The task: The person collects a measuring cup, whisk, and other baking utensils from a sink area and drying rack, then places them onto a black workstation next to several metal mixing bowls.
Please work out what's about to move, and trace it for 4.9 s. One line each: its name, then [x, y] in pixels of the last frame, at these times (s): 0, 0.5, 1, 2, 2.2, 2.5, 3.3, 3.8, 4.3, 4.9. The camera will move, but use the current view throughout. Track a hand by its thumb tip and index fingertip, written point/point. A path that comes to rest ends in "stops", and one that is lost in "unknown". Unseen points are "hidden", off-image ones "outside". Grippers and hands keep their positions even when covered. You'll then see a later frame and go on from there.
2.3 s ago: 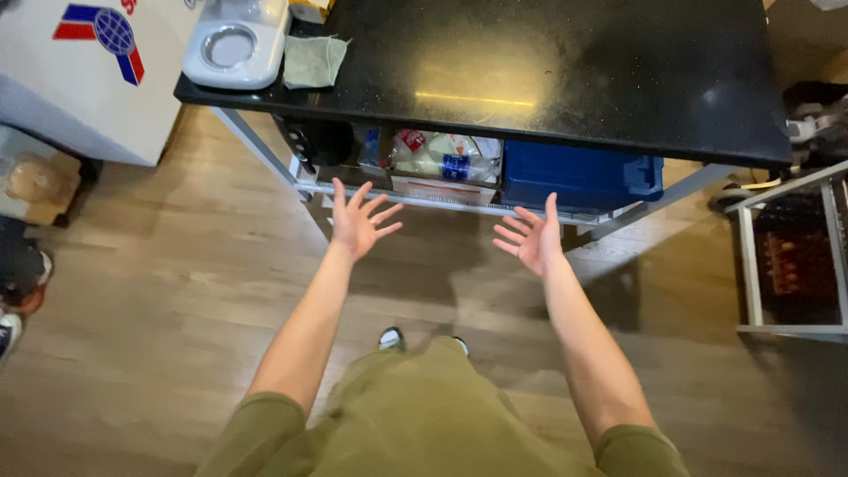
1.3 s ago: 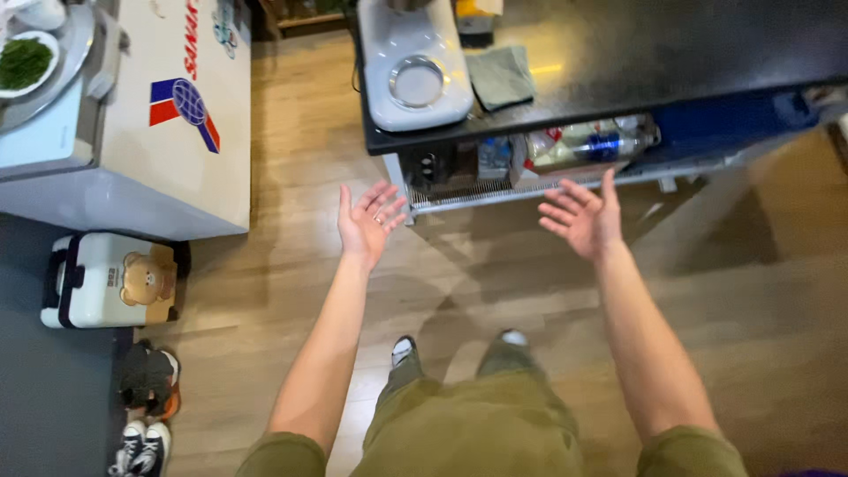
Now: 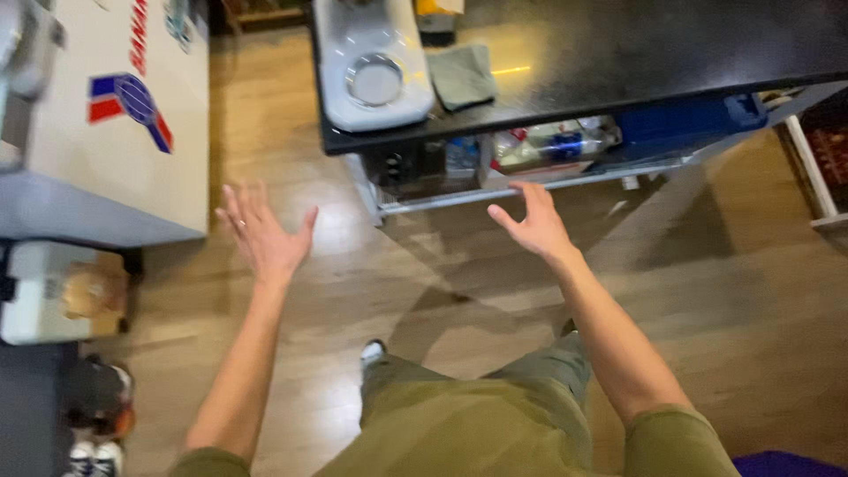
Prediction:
left hand: [317, 215]/[262, 181] [588, 173]/[539, 168] [706, 144]/[691, 148] [706, 140]/[665, 138] [670, 208]/[634, 190] [846, 175]/[807, 145] outside outside outside outside
right hand: [489, 208]/[510, 185] [787, 164]/[797, 145] outside/[818, 133] outside/[833, 128] outside outside outside outside outside outside

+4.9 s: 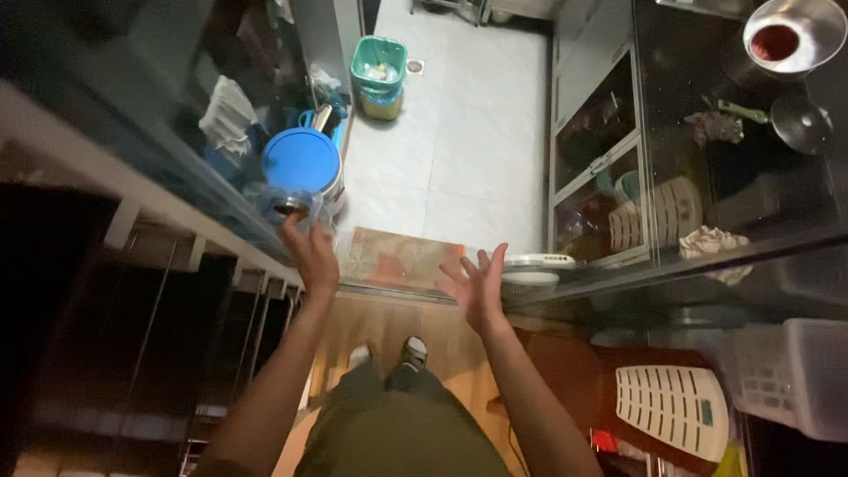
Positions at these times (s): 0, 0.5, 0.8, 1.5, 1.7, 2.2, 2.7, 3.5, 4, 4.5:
glass door with round metal knob: [417, 166] [443, 170] [478, 172] [583, 184] [622, 189] [711, 208] [692, 213] hidden hidden hidden
left hand: [320, 222]/[305, 211] [352, 239]/[329, 217] [380, 255]/[365, 225] [425, 225]/[415, 194] [460, 220]/[463, 209] [527, 233]/[533, 219] [550, 208]/[574, 206] outside outside outside
right hand: [508, 239]/[483, 254] [454, 240]/[430, 259] [432, 241]/[413, 244] [464, 232]/[462, 235] [487, 234]/[487, 238] [521, 233]/[553, 244] [529, 234]/[575, 240] outside outside outside

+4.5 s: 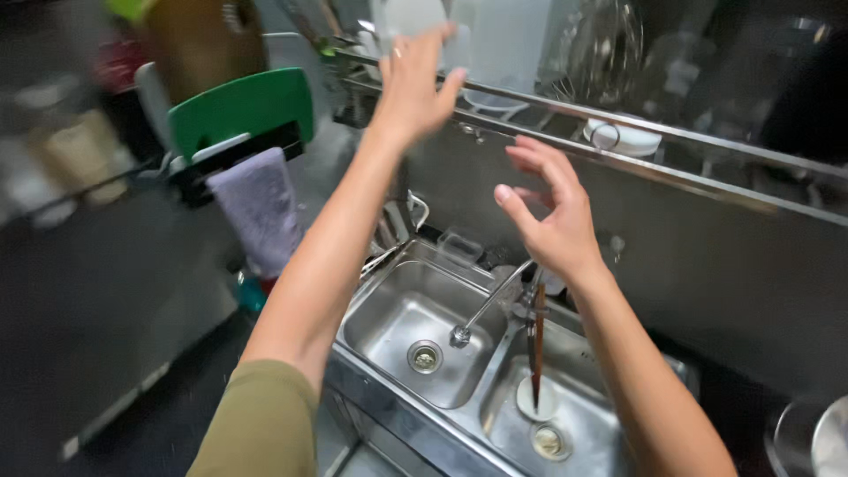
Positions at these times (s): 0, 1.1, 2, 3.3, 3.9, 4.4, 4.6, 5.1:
translucent plastic measuring cup: [413, 24] [313, 209] outside hidden outside outside outside outside
left hand: [459, 77]/[452, 31] [296, 244]/[294, 242] outside unknown
right hand: [501, 189]/[507, 153] [342, 200]/[365, 163] outside outside outside outside outside outside

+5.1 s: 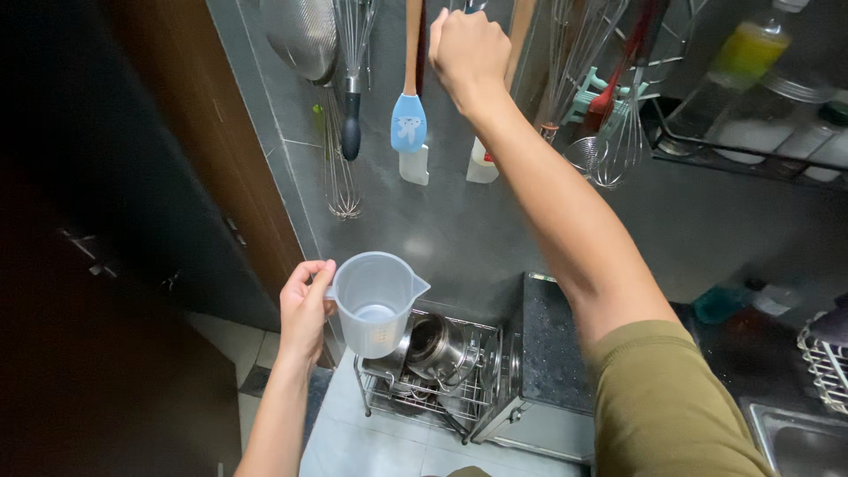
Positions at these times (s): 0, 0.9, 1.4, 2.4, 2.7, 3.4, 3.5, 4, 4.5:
translucent plastic measuring cup: [375, 302] [543, 309] outside hidden hidden hidden hidden hidden hidden
metal beater whisk: [468, 7] [622, 305] outside hidden hidden hidden hidden hidden hidden
left hand: [332, 264]/[329, 274] [516, 327]/[499, 321] outside unknown
right hand: [446, 14]/[456, 44] [664, 323]/[669, 337] outside unknown

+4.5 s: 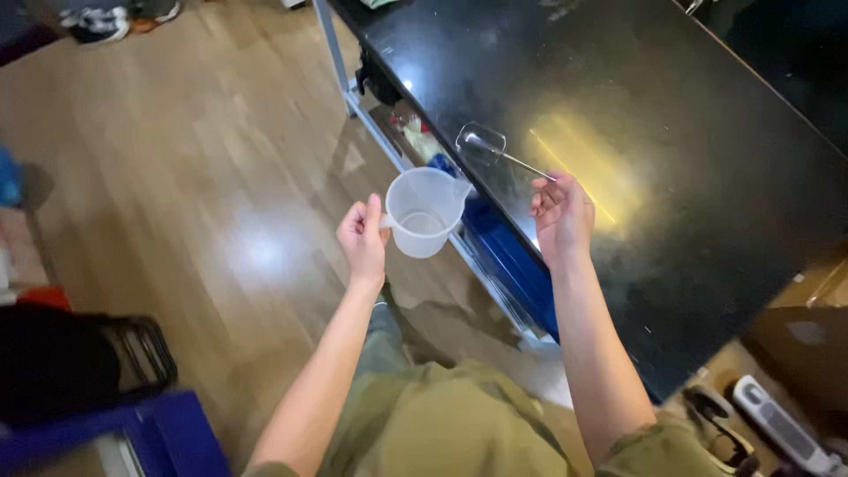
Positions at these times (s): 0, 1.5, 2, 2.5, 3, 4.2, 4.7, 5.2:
translucent plastic measuring cup: [424, 211] outside outside outside outside outside stops
metal beater whisk: [504, 154] outside [522, 84] [530, 81] [524, 76] [425, 17] stops
small white digital kitchen scale: hidden outside [489, 66] [486, 58] [487, 60] [486, 50] stops
left hand: [374, 196]/[372, 229] outside outside outside outside outside [403, 58]/[400, 59] outside
right hand: [557, 180]/[550, 174] outside [494, 66]/[510, 85] [494, 64]/[511, 85] [500, 70]/[509, 76] [412, 50]/[417, 28] [465, 106]/[470, 92] [494, 70]/[500, 56]

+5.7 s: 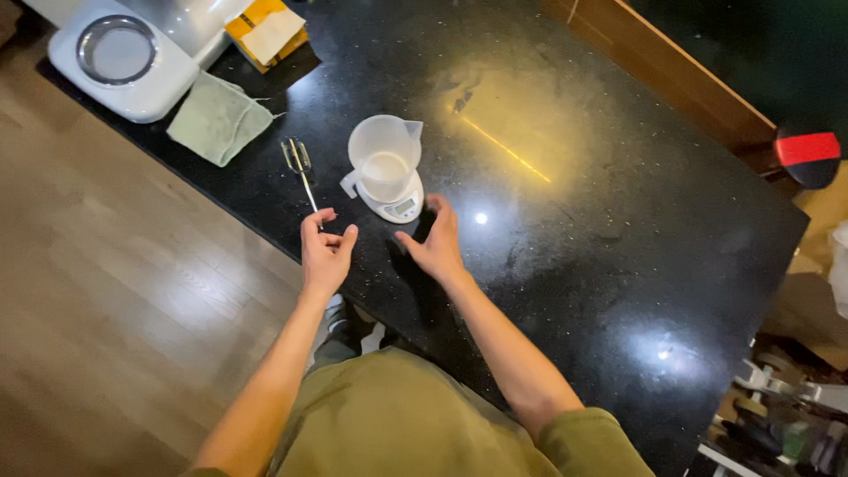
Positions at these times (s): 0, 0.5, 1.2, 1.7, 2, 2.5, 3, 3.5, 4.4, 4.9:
translucent plastic measuring cup: [384, 156] [384, 156] [384, 156] [384, 156] [384, 156] [384, 156] [384, 156] [417, 223] outside outside
small white digital kitchen scale: [394, 197] [383, 202] [371, 213] [371, 213] [371, 213] [371, 213] [371, 213] [371, 213] hidden hidden
left hand: [351, 228]/[330, 214] [344, 203]/[321, 166] [314, 235]/[294, 206] [300, 264]/[285, 246] [297, 260]/[283, 243] [302, 239]/[296, 226] [337, 203]/[331, 192] [387, 275]/[393, 256] outside outside
right hand: [399, 237]/[430, 198] [367, 219]/[420, 181] [376, 247]/[430, 213] [381, 268]/[425, 234] [379, 269]/[420, 235] [369, 251]/[403, 223] [346, 227]/[360, 215] [413, 256]/[419, 254] outside outside

